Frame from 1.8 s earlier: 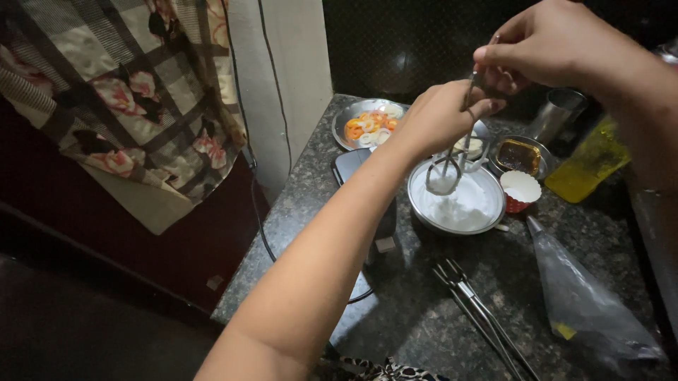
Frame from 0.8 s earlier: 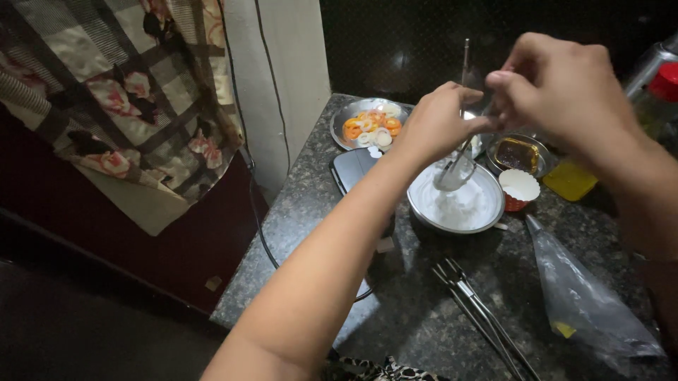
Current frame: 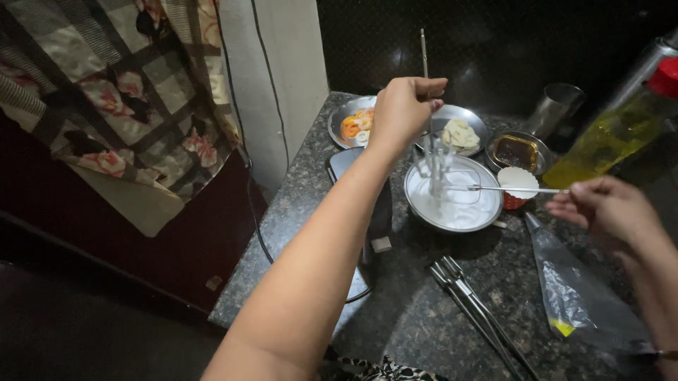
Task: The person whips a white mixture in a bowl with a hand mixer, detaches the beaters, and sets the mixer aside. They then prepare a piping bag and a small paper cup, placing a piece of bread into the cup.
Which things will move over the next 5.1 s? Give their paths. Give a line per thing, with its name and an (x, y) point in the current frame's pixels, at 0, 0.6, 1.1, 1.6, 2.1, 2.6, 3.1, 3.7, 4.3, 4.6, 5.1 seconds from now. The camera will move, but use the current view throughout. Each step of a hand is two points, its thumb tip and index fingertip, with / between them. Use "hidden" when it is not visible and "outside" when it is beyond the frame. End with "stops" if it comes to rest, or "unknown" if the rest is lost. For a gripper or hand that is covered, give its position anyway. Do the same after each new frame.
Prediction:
metal mixer beater: (431, 138) (429, 135) (424, 129) (423, 126) (424, 126) (424, 125) (427, 125) (428, 124) (454, 102) (499, 57) outside
metal mixer beater: (479, 188) (481, 205) (486, 205) (506, 204) (504, 200) (508, 199) (509, 200) (515, 187) (522, 144) (544, 71) outside
left hand: (438, 102)/(440, 79) (429, 113)/(436, 80) (423, 107)/(428, 78) (416, 101)/(424, 72) (420, 103)/(426, 74) (420, 101)/(428, 73) (422, 99)/(432, 71) (424, 100)/(435, 71) (461, 69)/(482, 39) (506, 17)/outside outside
right hand: (581, 184)/(569, 188) (564, 216)/(547, 220) (552, 214)/(546, 226) (563, 216)/(553, 229) (555, 214)/(545, 228) (556, 219)/(546, 233) (562, 214)/(550, 228) (563, 210)/(552, 226) (596, 120)/(602, 118) (584, 22)/(602, 3) outside

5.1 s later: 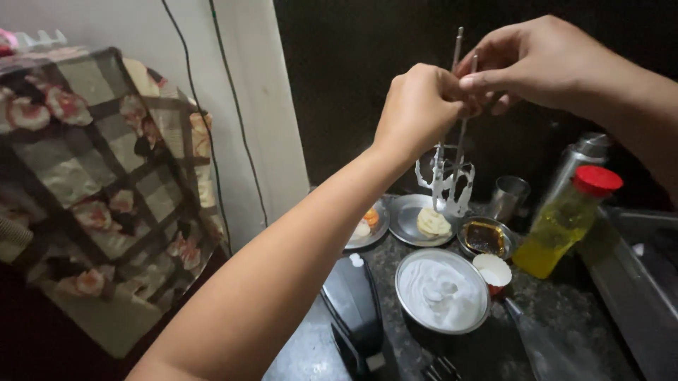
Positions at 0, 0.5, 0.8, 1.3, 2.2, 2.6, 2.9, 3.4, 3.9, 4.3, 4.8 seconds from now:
metal mixer beater: (444, 138) (462, 50) (477, 10) (441, 36) (378, 157) (378, 176) (373, 172) (370, 172) (367, 173) (370, 181) (385, 189)
metal mixer beater: (461, 143) (484, 72) (487, 41) (445, 63) (387, 156) (384, 172) (380, 169) (377, 171) (374, 171) (376, 177) (391, 189)
piece of bread: (433, 222) (433, 222) (433, 222) (433, 222) (433, 222) (433, 222) (433, 222) (428, 218) (426, 217) (444, 215) (447, 218)
left hand: (471, 104)/(468, 95) (504, 45)/(485, 41) (510, 13)/(470, 5) (476, 38)/(463, 38) (396, 151)/(392, 149) (393, 163)/(392, 163) (390, 159)/(387, 161) (383, 163)/(380, 163) (380, 165)/(378, 166) (377, 171)/(375, 171) (390, 183)/(388, 186)
right hand: (468, 83)/(466, 80) outside/(480, 11) outside outside/(470, 10) (399, 147)/(399, 138) (428, 191)/(418, 180) (433, 214)/(419, 196) (423, 236)/(416, 205) (418, 231)/(415, 199) (435, 215)/(432, 199) (439, 214)/(439, 201)

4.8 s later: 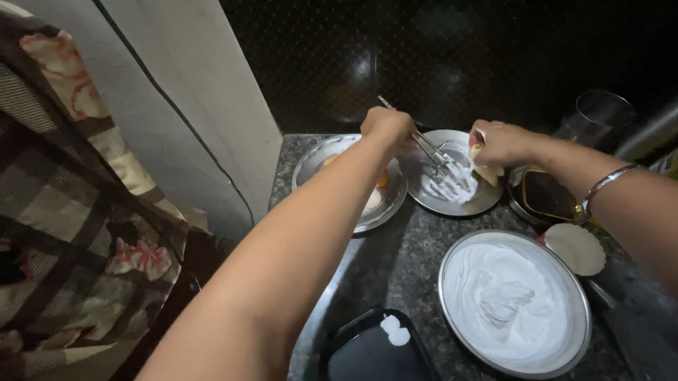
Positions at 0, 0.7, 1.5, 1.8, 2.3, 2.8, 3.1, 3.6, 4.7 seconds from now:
metal mixer beater: (426, 151) (424, 172) (417, 177) (420, 176) (415, 184) stops
metal mixer beater: (434, 149) (433, 164) (427, 171) (430, 175) stops
black hand mixer: (376, 351) (376, 351) (376, 351) (376, 351) (376, 351) (376, 351) (376, 351) outside (347, 323)
piece of bread: (486, 164) (486, 172) (477, 172) (475, 169) (463, 169) stops
left hand: (413, 130)/(410, 134) (400, 147)/(408, 153) (398, 144)/(398, 148) (405, 146)/(402, 148) (409, 130)/(402, 125) (451, 150)/(438, 121) (421, 201)/(406, 169) (402, 268)/(394, 259) (326, 224)/(325, 217)
right hand: (479, 162)/(475, 142) (495, 166)/(471, 153) (489, 153)/(476, 154) (489, 154)/(471, 148) (477, 141)/(462, 132) (467, 166)/(479, 152) (455, 220)/(449, 183) outside/(409, 258) (373, 349)/(370, 259)

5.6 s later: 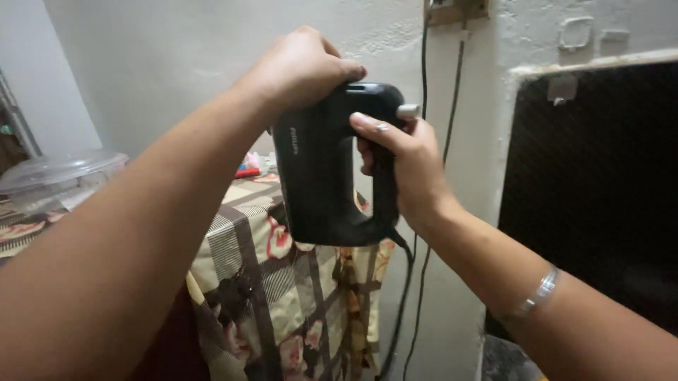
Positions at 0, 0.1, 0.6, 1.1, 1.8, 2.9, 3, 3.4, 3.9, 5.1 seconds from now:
black hand mixer: (334, 164) (319, 152) (319, 163) (323, 141) (300, 140) (286, 136) (284, 134) (278, 135) (251, 109) hidden
left hand: (360, 72)/(337, 76) (345, 72)/(326, 75) (344, 90)/(329, 100) (353, 61)/(340, 77) (332, 64)/(327, 86) (303, 74)/(290, 84) (310, 72)/(289, 81) (328, 107)/(302, 80) (366, 116)/(344, 72) outside
right hand: (359, 118)/(364, 133) (336, 113)/(343, 127) (326, 123)/(333, 133) (329, 100)/(338, 107) (300, 96)/(311, 107) (282, 165)/(294, 149) (284, 173)/(295, 151) (318, 173)/(325, 140) (448, 140)/(448, 139) outside

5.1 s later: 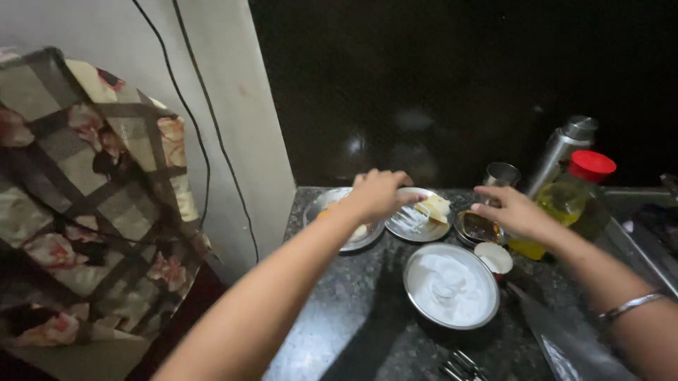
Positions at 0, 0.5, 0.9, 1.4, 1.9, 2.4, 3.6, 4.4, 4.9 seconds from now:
steel bowl of whipped cream: (450, 286) (449, 290) (454, 292) (445, 292) (411, 300) (378, 299) (386, 302) stops
left hand: (425, 201)/(406, 185) (407, 248)/(401, 246) (409, 254)/(411, 249) (405, 255)/(408, 251) (378, 262)/(382, 257) (354, 261)/(359, 256) (354, 262)/(357, 260) (355, 261)/(351, 267) (349, 259)/(344, 263)
right hand: (471, 208)/(476, 189) (465, 249)/(458, 236) (467, 253)/(462, 239) (455, 259)/(458, 242) (426, 270)/(431, 254) (399, 271)/(407, 256) (402, 270)/(408, 262) (404, 267)/(413, 253) (405, 267)/(415, 258)

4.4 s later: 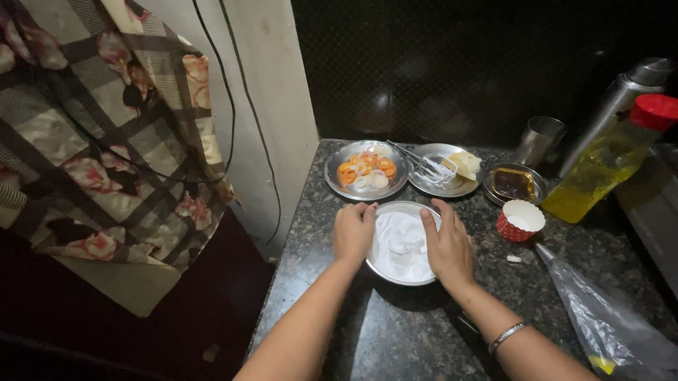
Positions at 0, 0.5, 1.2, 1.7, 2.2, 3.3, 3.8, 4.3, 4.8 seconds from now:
steel bowl of whipped cream: (403, 243) (404, 243) (404, 241) (404, 240) (410, 245) (397, 236) (397, 236) (393, 237) (389, 234)
red paper cup: (519, 221) (519, 221) (519, 221) (519, 221) (517, 212) (473, 254) (470, 252) (473, 247) (473, 247)
left hand: (374, 206)/(369, 214) (368, 204)/(362, 209) (364, 203)/(361, 214) (362, 204)/(361, 214) (368, 200)/(372, 209) (365, 204)/(361, 205) (361, 201)/(361, 198) (356, 202)/(360, 198) (353, 202)/(356, 201)
right hand: (425, 212)/(437, 202) (427, 212)/(438, 206) (429, 209)/(439, 205) (429, 209)/(438, 205) (489, 202)/(516, 177) (471, 242)/(472, 231) (459, 229)/(469, 225) (414, 199)/(424, 190) (408, 197)/(410, 196)

